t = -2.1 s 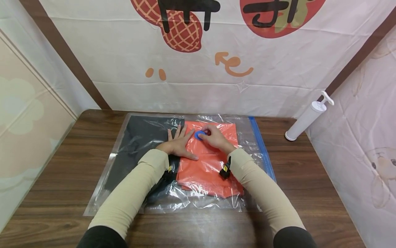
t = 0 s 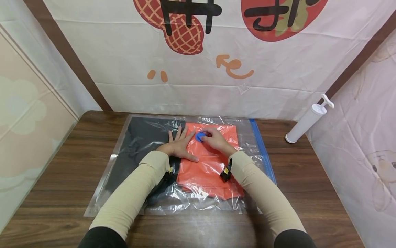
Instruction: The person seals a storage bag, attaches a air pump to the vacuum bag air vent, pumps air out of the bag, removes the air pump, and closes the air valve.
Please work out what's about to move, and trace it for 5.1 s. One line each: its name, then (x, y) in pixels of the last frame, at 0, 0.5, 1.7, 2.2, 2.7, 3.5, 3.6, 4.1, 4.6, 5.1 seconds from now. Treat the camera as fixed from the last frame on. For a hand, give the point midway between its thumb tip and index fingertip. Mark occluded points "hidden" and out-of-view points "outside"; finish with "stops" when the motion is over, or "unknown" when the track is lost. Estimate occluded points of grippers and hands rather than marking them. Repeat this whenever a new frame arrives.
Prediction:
blue valve cap: (202, 136) (201, 136) (202, 135) (202, 135) (202, 135) (202, 135) (202, 135) (202, 135) (204, 132) (209, 128)
right hand: (193, 134) (192, 134) (192, 135) (192, 133) (192, 133) (192, 135) (192, 135) (192, 134) (193, 132) (199, 129)

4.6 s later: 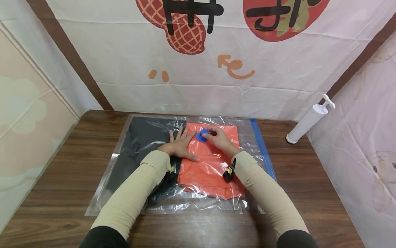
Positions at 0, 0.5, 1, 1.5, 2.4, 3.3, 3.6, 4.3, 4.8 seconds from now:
blue valve cap: (205, 132) (210, 128) (239, 135) (272, 145) (277, 151) stops
white hand air pump: (308, 123) (308, 123) (308, 123) (308, 123) (308, 123) (307, 123) (307, 123) (255, 107) (210, 113)
right hand: (194, 132) (200, 129) (230, 135) (263, 145) (272, 148) (300, 115) (295, 115) (242, 102) (196, 109)

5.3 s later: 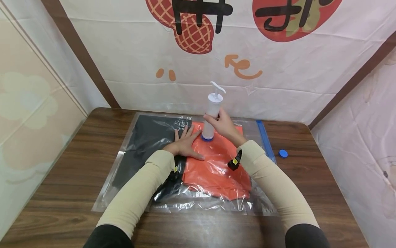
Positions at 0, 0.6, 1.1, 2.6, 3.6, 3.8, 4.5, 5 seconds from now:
left hand: (195, 142) (189, 126) (201, 125) (203, 123) (205, 119) stops
right hand: (199, 112) (199, 111) (199, 112) (206, 104) stops

